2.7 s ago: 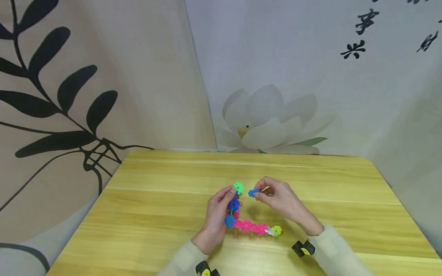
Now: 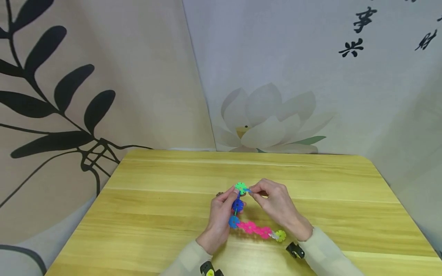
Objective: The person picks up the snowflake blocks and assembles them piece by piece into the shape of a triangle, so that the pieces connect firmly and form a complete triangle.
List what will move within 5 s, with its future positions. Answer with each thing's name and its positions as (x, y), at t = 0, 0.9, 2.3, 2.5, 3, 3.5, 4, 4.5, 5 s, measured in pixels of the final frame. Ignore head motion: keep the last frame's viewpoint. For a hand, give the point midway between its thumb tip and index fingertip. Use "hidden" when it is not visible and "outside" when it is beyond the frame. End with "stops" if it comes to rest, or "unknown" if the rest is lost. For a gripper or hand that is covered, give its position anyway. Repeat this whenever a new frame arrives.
multicolored snowflake block chain: (235, 222) (232, 223) (216, 227) (214, 227) (213, 229) (214, 229) (216, 228) (220, 226) (225, 225)
light blue snowflake block: (248, 190) (246, 192) (227, 196) (226, 196) (225, 197) (226, 197) (228, 196) (233, 195) (237, 194)
brown snowflake block: (234, 195) (234, 195) (234, 195) (234, 195) (233, 196) (235, 195) (240, 192) (245, 191) (248, 196)
left hand: (235, 187) (234, 190) (219, 192) (218, 193) (217, 194) (217, 194) (220, 193) (224, 192) (229, 192)
right hand: (246, 194) (245, 196) (235, 195) (233, 195) (228, 194) (229, 197) (235, 192) (241, 190) (244, 195)

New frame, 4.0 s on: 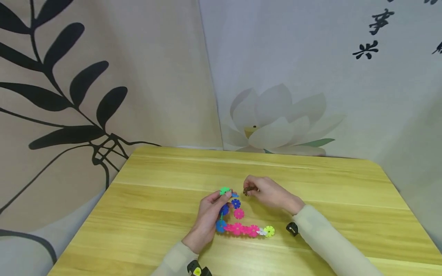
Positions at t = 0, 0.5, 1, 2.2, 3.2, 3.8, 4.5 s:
multicolored snowflake block chain: (222, 226) (227, 224) (231, 223) (238, 223) (238, 223) (235, 221) (224, 225)
light blue snowflake block: (235, 195) (240, 194) (244, 194) (252, 195) (247, 193) (243, 195) hidden
brown snowflake block: (247, 192) (253, 191) (256, 195) (257, 198) (255, 195) (251, 196) (238, 196)
left hand: (227, 191) (232, 190) (236, 191) (245, 192) (242, 190) (242, 195) (229, 194)
right hand: (242, 191) (249, 190) (251, 195) (253, 198) (253, 193) (250, 196) (244, 189)

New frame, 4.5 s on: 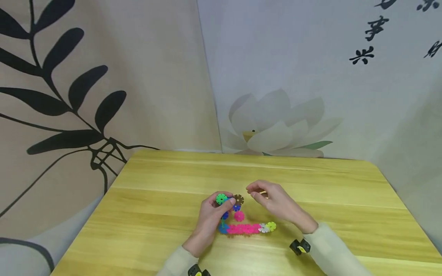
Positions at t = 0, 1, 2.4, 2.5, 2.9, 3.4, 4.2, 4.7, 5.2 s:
multicolored snowflake block chain: (225, 228) (217, 232) (229, 229) (229, 229) (232, 230) (236, 230) (240, 232) stops
brown snowflake block: (239, 199) (228, 201) (242, 200) (242, 200) (245, 201) (249, 200) (253, 200) stops
dark blue snowflake block: (237, 207) (236, 207) (258, 200) (259, 200) (263, 199) (266, 201) (265, 201) (261, 202) (260, 201)
left hand: (230, 197) (219, 201) (233, 198) (234, 198) (237, 199) (240, 198) (243, 197) stops
right hand: (244, 191) (232, 206) (252, 200) (253, 200) (256, 199) (259, 202) stops

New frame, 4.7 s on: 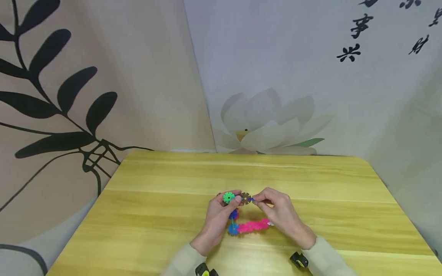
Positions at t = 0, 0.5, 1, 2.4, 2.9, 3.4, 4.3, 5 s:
multicolored snowflake block chain: (235, 229) (235, 228) (231, 225) (211, 228) (203, 229) (199, 231) (211, 229) (216, 227)
brown snowflake block: (246, 199) (247, 198) (242, 198) (220, 200) (212, 203) (209, 206) (222, 201) (224, 199)
dark blue snowflake block: (253, 200) (252, 199) (251, 199) (229, 202) (222, 204) (218, 207) (230, 202) (233, 198)
brown snowflake block: hidden hidden hidden hidden (220, 197) (220, 197) (236, 196) (244, 195)
left hand: (237, 195) (238, 194) (235, 195) (214, 200) (206, 200) (202, 203) (217, 202) (219, 200)
right hand: (250, 203) (251, 202) (250, 200) (237, 197) (223, 194) (214, 195) (232, 196) (241, 195)

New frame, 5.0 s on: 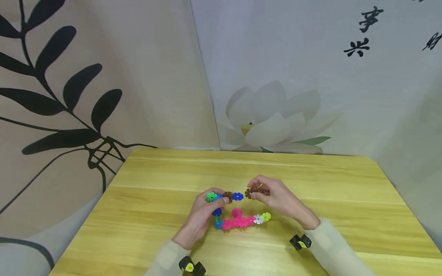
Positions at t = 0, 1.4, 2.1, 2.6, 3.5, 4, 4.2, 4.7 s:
multicolored snowflake block chain: (220, 225) (228, 222) (230, 221) (218, 222) (210, 225) stops
light blue snowflake block: (219, 198) (226, 195) (227, 193) (218, 193) (214, 197) stops
brown snowflake block: (228, 197) (234, 193) (236, 191) (226, 192) (221, 198) stops
dark blue snowflake block: (238, 196) (243, 195) (246, 193) (234, 194) (230, 200) stops
brown snowflake block: (249, 193) (251, 195) (254, 191) (243, 195) (238, 202) stops
pink snowflake block: (237, 213) (237, 213) (237, 213) (237, 213) (237, 213) (236, 214) (236, 213) (246, 209)
left hand: (223, 198) (231, 194) (233, 193) (222, 192) (218, 197) (211, 191) (209, 189) (212, 191)
right hand: (245, 192) (246, 195) (248, 192) (254, 189) (237, 201) (231, 210) (230, 211) (239, 209)

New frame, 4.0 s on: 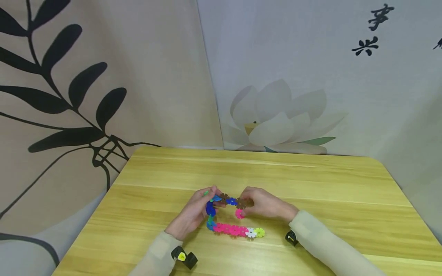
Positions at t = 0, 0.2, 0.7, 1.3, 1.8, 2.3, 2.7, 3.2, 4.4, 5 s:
multicolored snowflake block chain: (212, 225) (212, 225) (213, 225) (216, 224) (220, 223) (223, 221) (224, 220) (227, 217) (230, 219) (232, 219)
brown snowflake block: (224, 199) (224, 199) (225, 199) (227, 197) (230, 195) (233, 195) (234, 196) (236, 194) (239, 195) (241, 194)
dark blue snowflake block: (232, 201) (232, 202) (233, 201) (235, 198) (239, 196) (241, 196) (243, 197) (245, 195) stops
brown snowflake block: (240, 203) (241, 204) (241, 203) (244, 199) (248, 197) (250, 196) (252, 197) (254, 195) stops
pink snowflake block: (240, 214) (241, 213) (250, 209) (257, 206) (264, 201) (266, 199) (266, 200) (266, 196) (266, 198) (266, 194)
left hand: (215, 190) (214, 188) (217, 191) (219, 190) (217, 186) (227, 193) (228, 194) (231, 192) (236, 194) (237, 193)
right hand: (235, 210) (234, 211) (243, 209) (250, 207) (258, 200) (263, 197) (260, 195) (261, 193) (260, 194) (261, 191)

